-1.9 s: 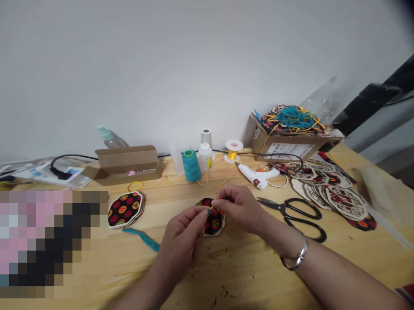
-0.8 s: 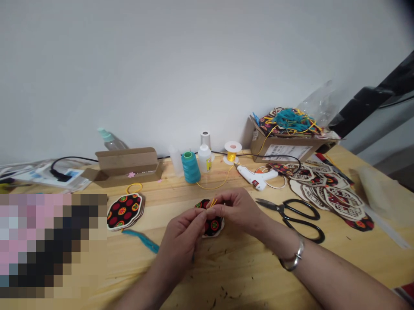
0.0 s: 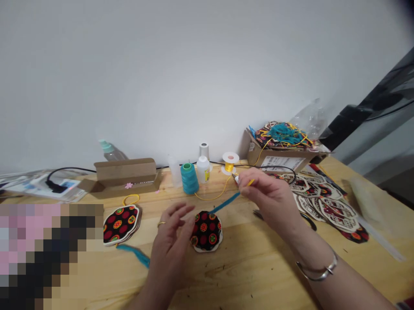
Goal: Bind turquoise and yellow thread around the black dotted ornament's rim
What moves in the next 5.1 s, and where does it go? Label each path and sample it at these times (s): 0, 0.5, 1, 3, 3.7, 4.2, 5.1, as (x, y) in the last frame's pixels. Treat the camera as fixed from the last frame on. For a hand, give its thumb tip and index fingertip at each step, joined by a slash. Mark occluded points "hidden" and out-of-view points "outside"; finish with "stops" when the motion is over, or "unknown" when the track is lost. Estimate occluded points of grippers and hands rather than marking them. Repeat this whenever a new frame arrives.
turquoise tassel with yellow cord: (232, 199) (210, 224) (211, 227) (194, 228) (202, 225) (188, 214) (187, 212)
left hand: (195, 218)/(197, 210) (210, 231)/(220, 235) (211, 232)/(210, 253) (194, 231)/(201, 235) (201, 231)/(207, 227) (189, 217)/(196, 215) (189, 215)/(196, 215)
right hand: (239, 190)/(242, 196) (211, 227)/(215, 229) (213, 222)/(216, 227) (255, 148)/(256, 155) (207, 213)/(206, 219) (232, 195)/(232, 202) (247, 177)/(247, 184)

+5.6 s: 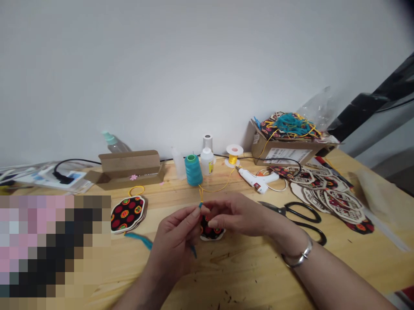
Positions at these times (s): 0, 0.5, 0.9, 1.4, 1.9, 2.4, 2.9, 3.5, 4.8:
turquoise tassel with yellow cord: (200, 207) (188, 198) (205, 209) (215, 219) (217, 219) (204, 207) (207, 212) (218, 224) (201, 207)
left hand: (201, 210)/(208, 211) (192, 204)/(198, 201) (210, 212)/(213, 214) (217, 221)/(225, 224) (216, 222)/(223, 230) (205, 214)/(209, 208) (208, 219)/(216, 211) (217, 228)/(224, 236) (200, 211)/(204, 205)
right hand: (210, 222)/(200, 217) (225, 200)/(230, 210) (214, 217)/(218, 225) (223, 208)/(224, 212) (217, 203)/(220, 208) (214, 214)/(214, 220) (216, 217)/(217, 221) (215, 210)/(217, 214) (206, 215)/(206, 228)

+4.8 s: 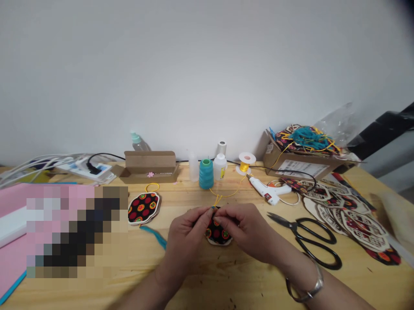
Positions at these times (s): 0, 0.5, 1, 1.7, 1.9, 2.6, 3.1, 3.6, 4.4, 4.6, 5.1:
turquoise tassel with yellow cord: (214, 209) (214, 211) (220, 221) (217, 210) (217, 210) (216, 214) (215, 211) (213, 209) (213, 210) (213, 210) (228, 222)
left hand: (213, 213)/(217, 207) (213, 213)/(219, 210) (224, 222)/(234, 230) (216, 212)/(220, 221) (217, 212)/(221, 222) (215, 213)/(215, 223) (216, 213)/(214, 220) (213, 209)/(214, 210) (215, 211)/(215, 211) (214, 211)/(216, 211) (226, 224)/(232, 227)
right hand: (218, 218)/(217, 231) (221, 222)/(218, 230) (226, 220)/(225, 224) (224, 213)/(216, 218) (220, 214)/(217, 221) (220, 210)/(220, 220) (219, 209)/(219, 219) (219, 214)/(212, 217) (221, 225)/(216, 228) (221, 225)/(217, 227) (228, 210)/(225, 214)

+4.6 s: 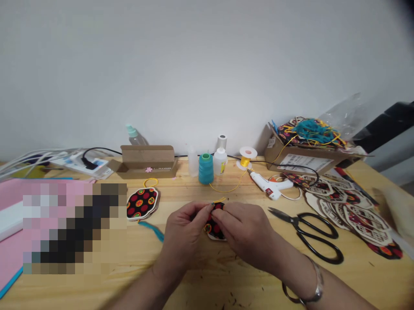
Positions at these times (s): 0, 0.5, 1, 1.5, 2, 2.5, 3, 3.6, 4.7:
turquoise tassel with yellow cord: (213, 206) (228, 218) (215, 205) (214, 204) (216, 204) (229, 219) (212, 203) stops
left hand: (214, 206)/(216, 207) (227, 220)/(233, 223) (216, 206)/(218, 207) (215, 204)/(216, 206) (216, 207)/(217, 207) (227, 220)/(232, 224) (214, 204)/(216, 206) stops
right hand: (221, 220)/(217, 222) (228, 205)/(225, 210) (220, 213)/(219, 224) (222, 221)/(217, 224) (224, 221)/(220, 224) (227, 208)/(221, 211) (221, 218)/(220, 225) (223, 222)/(221, 227) (225, 220)/(222, 224)

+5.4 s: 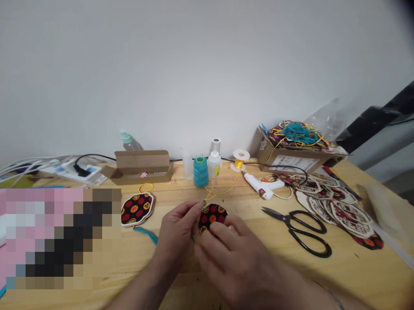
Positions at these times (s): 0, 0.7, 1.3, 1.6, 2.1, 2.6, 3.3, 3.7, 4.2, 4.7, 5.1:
turquoise tassel with yellow cord: (204, 203) (205, 205) (207, 205) (206, 206) (209, 205) (212, 209) (210, 206) stops
black scissors: (296, 226) (313, 230) stops
white hot glue gun: (262, 186) (262, 186) (254, 184) (259, 189) (271, 194) stops
left hand: (205, 203)/(206, 205) (206, 204)/(207, 210) (206, 205)/(208, 211) (207, 205)/(207, 211) (208, 205)/(209, 213) (214, 210)/(217, 210) (209, 208)/(212, 208) (207, 205)/(210, 207) (213, 210)/(215, 207) (209, 205)/(212, 206) (210, 207)/(213, 207)
right hand: (213, 255)/(206, 246) (331, 242)/(302, 225) (256, 191)/(255, 172) (271, 194)/(259, 177) (216, 210)/(211, 186) (212, 209)/(213, 208) (207, 225)/(202, 221) (214, 213)/(209, 216) (210, 222)/(209, 196) (210, 213)/(208, 214) (214, 216)/(207, 223)

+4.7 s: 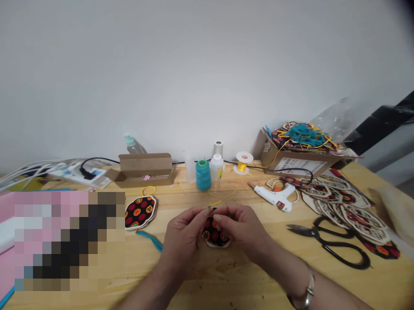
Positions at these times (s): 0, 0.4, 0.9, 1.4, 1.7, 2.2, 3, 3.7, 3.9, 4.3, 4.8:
turquoise tassel with yellow cord: (211, 208) (211, 209) (218, 224) (217, 212) (211, 211) (213, 212) (221, 216) (214, 211) (213, 211) (213, 210) (219, 217)
left hand: (211, 209)/(214, 210) (212, 211)/(215, 211) (223, 225)/(231, 226) (215, 215)/(216, 229) (211, 212)/(212, 223) (213, 215)/(217, 218) (219, 218)/(223, 224) (214, 213)/(217, 214) (213, 211)/(216, 213) (213, 213)/(215, 214) (220, 219)/(222, 223)
right hand: (213, 217)/(210, 218) (217, 220)/(210, 227) (224, 224)/(223, 227) (219, 217)/(218, 222) (219, 219)/(215, 230) (219, 228)/(224, 244) (223, 215)/(221, 222) (217, 220)/(214, 231) (214, 224)/(210, 235) (217, 217)/(213, 224) (220, 210)/(224, 213)

